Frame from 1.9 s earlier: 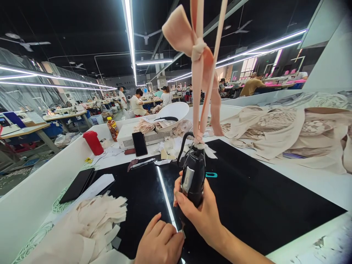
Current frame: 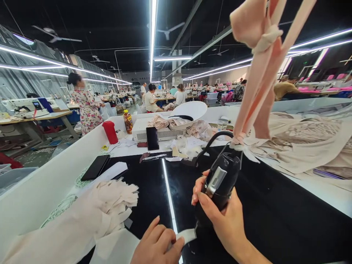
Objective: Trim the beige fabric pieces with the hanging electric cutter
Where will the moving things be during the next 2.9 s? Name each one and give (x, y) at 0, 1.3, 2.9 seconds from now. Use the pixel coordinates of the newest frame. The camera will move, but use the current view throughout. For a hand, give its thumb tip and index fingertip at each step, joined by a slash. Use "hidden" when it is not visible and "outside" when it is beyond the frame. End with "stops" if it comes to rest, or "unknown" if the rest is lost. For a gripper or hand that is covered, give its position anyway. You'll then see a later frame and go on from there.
black electric cutter: (219, 185) (211, 182) (227, 196)
beige fabric piece: (125, 251) (127, 251) (137, 242)
left hand: (172, 238)/(181, 240) (173, 239)/(181, 240) (159, 240)/(171, 231)
right hand: (195, 188)/(204, 178) (191, 186)/(197, 177) (199, 198)/(209, 187)

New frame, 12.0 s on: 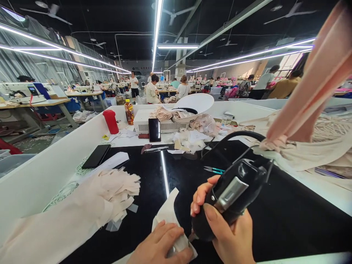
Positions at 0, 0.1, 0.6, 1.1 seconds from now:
black electric cutter: (231, 197) (229, 197) (223, 190) (222, 190)
left hand: (183, 259)/(189, 249) (183, 260)/(189, 250) (182, 260)/(188, 247) (182, 256)/(186, 242)
right hand: (206, 200)/(210, 186) (205, 197)/(209, 185) (198, 194)/(205, 179) (198, 194)/(205, 180)

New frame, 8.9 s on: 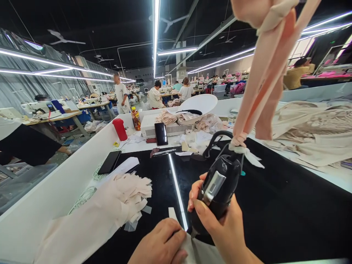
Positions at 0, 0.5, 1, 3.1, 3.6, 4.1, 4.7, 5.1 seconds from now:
black electric cutter: (218, 191) (222, 193) (215, 188) hidden hidden hidden (236, 144) (236, 144)
beige fabric piece: hidden hidden hidden hidden hidden (165, 189) (174, 176) (175, 176)
left hand: (187, 248)/(187, 236) (185, 259)/(185, 244) (185, 258)/(186, 240) unknown

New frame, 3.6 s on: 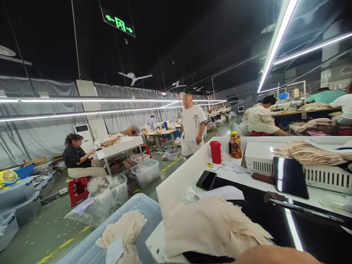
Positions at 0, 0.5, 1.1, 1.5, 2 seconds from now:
beige fabric piece: hidden outside outside outside (330, 253)

